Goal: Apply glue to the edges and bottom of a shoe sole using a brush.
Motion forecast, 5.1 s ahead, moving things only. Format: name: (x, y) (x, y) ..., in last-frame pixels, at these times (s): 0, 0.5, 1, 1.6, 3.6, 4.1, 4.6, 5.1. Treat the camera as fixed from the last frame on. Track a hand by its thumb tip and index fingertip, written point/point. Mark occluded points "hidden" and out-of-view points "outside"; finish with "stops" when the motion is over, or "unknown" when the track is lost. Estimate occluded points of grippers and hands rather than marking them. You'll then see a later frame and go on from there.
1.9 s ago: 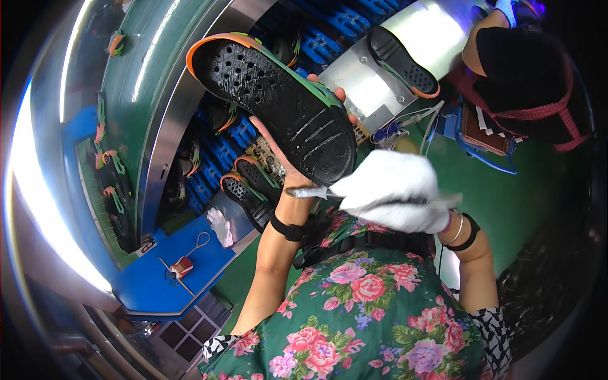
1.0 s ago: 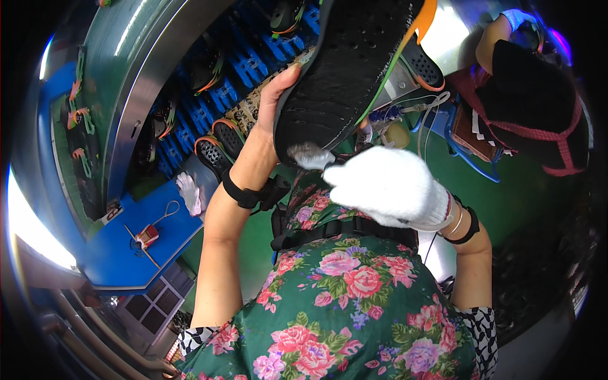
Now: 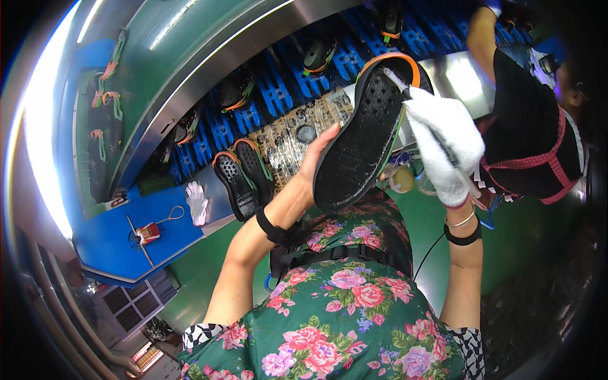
glue brush with tube: (407, 92) (398, 145) (411, 172) (410, 187) (342, 140) (332, 155) (342, 161) (343, 175)
black sole with orange and green trim: (366, 135) (165, 83) (139, 60) stops
black sole with orange and green trim: (435, 102) (435, 102) (435, 102) (393, 84) (335, 134) (331, 122) (347, 106) (354, 99)
left hand: (332, 117)/(376, 127) (120, 124)/(179, 58) (364, 74)/(371, 77) (373, 80)/(362, 73) (284, 135)/(332, 119) (281, 126)/(338, 117) (279, 122)/(341, 123) (267, 114)/(332, 113)
right hand: (412, 126)/(408, 111) (409, 156)/(411, 145) (422, 181)/(425, 171) (421, 199)/(426, 188) (358, 178)/(354, 158) (345, 191)/(338, 176) (353, 194)/(347, 183) (360, 195)/(360, 186)

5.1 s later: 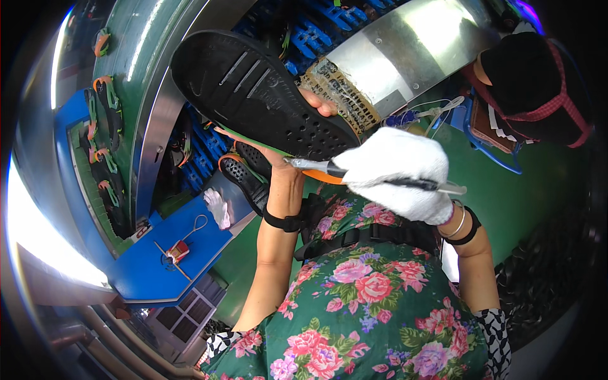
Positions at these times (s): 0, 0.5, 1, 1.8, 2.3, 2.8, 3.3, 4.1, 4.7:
glue brush with tube: (331, 168) (335, 164) (342, 164) (348, 160) (354, 158) (351, 165) (363, 168) (363, 164) (351, 189)
black sole with orange and green trim: (266, 103) (259, 100) (257, 95) (259, 83) (273, 75) (278, 75) (273, 79) (279, 89) (330, 95)
left hand: (231, 125)/(302, 99) (227, 131)/(295, 96) (239, 132)/(297, 91) (212, 124)/(300, 78) (213, 115)/(312, 69) (221, 112)/(322, 73) (238, 116)/(323, 81) (264, 108)/(320, 94) (245, 82)/(355, 78)
right hand: (357, 185)/(352, 177) (361, 185)/(356, 177) (366, 178)/(365, 171) (369, 188)/(363, 176) (374, 192)/(367, 184) (376, 197)/(372, 189) (383, 203)/(374, 196) (381, 189)/(378, 181) (377, 214)/(368, 209)

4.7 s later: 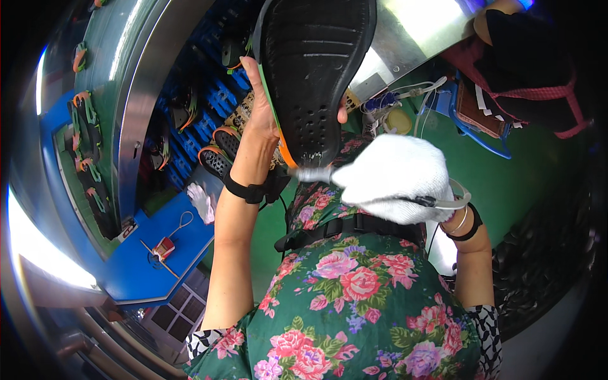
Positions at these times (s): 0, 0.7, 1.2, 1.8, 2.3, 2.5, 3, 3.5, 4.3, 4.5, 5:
glue brush with tube: (332, 175) (342, 175) (375, 85) (383, 59) (318, 65) (320, 58) (340, 57) (317, 113) (349, 111) (345, 152) (355, 130)
black sole with orange and green trim: (310, 76) (342, 86) (352, 84) (352, 70) (333, 66) (330, 64) (290, 33) (272, 16) (293, 18) (304, 17) (345, 36)
left hand: (220, 66)/(336, 57) (293, 44)/(357, 77) (318, 82)/(345, 82) (297, 79)/(363, 71) (295, 89)/(351, 74) (299, 81)/(360, 74) (260, 59)/(344, 29) (243, 56)/(312, 8) (234, 60)/(316, 13) (242, 53)/(334, 18) (273, 43)/(355, 39)
right hand: (361, 203)/(350, 197) (368, 185)/(360, 181) (383, 105)/(378, 92) (411, 103)/(405, 80) (363, 113)/(350, 92) (356, 119)/(335, 88) (364, 109)/(357, 91) (353, 146)/(337, 131) (371, 157)/(367, 145) (372, 165)/(370, 155) (383, 167)/(371, 154)

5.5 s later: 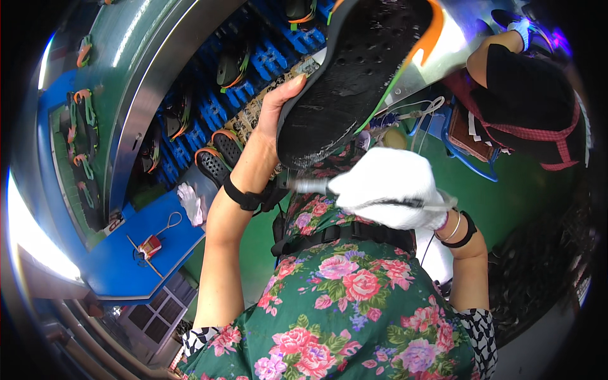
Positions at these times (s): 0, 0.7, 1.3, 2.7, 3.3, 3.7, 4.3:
glue brush with tube: (330, 187) (327, 156) (340, 124) (343, 117) (336, 46) (326, 73) (305, 133)
black sole with orange and green trim: (351, 81) (311, 89) (112, 33) stops
black sole with orange and green trim: hidden hidden hidden (298, 95) (323, 115) (323, 114) (307, 106)
left hand: (298, 74)/(335, 78) (269, 92)/(325, 81) (96, 93)/(136, 30) (297, 126)/(319, 82) (258, 114)/(320, 84) (267, 118)/(324, 88) (273, 124)/(335, 110)
right hand: (355, 200)/(347, 196) (352, 180)/(337, 169) (361, 134)/(354, 117) (374, 146)/(376, 124) (359, 108)/(344, 78) (346, 144)/(324, 111) (339, 174)/(321, 155)

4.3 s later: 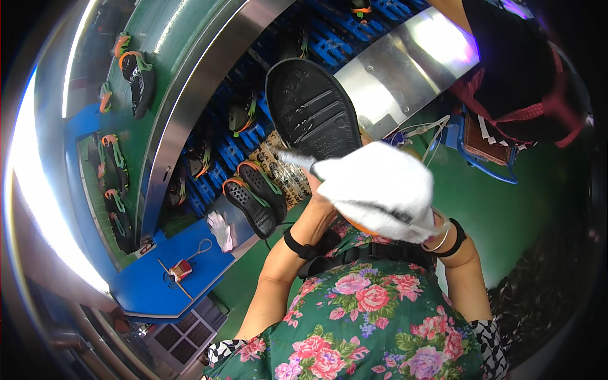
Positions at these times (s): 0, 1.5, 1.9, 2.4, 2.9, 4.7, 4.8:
glue brush with tube: (314, 166) (344, 174) (354, 171) (359, 172) (369, 177) (377, 183) (374, 186)
black sole with orange and green trim: (321, 138) (297, 114) (293, 108) (290, 109) (294, 107) (297, 93) (297, 94)
left hand: (292, 157)/(346, 139) (270, 131)/(335, 119) (264, 123)/(331, 108) (261, 121)/(327, 107) (270, 119)/(329, 107) (262, 112)/(337, 94) (260, 114)/(335, 94)
right hand: (347, 198)/(328, 184) (367, 203)/(358, 194) (378, 195)/(372, 183) (380, 197)/(375, 185) (388, 200)/(384, 189) (397, 218)/(387, 210) (396, 219)/(385, 212)

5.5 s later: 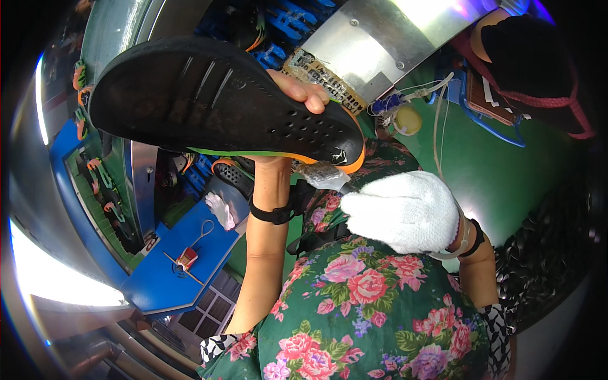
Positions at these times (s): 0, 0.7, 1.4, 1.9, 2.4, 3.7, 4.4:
glue brush with tube: (347, 188) (357, 176) (363, 176) (363, 177) (369, 178) (342, 183) (344, 175)
black sole with orange and green trim: (231, 106) (244, 102) (236, 100) (250, 96) (295, 82) (331, 84) (356, 92)
left hand: (230, 122)/(293, 95) (252, 118)/(310, 97) (255, 115)/(303, 101) (267, 117)/(323, 109) (210, 98)/(323, 57) (250, 47)/(347, 48) (311, 38)/(374, 78)
right hand: (371, 232)/(352, 221) (379, 205)/(373, 200) (386, 192)/(381, 182) (385, 207)/(381, 203) (393, 202)/(391, 192) (366, 204)/(355, 201) (374, 200)/(356, 195)

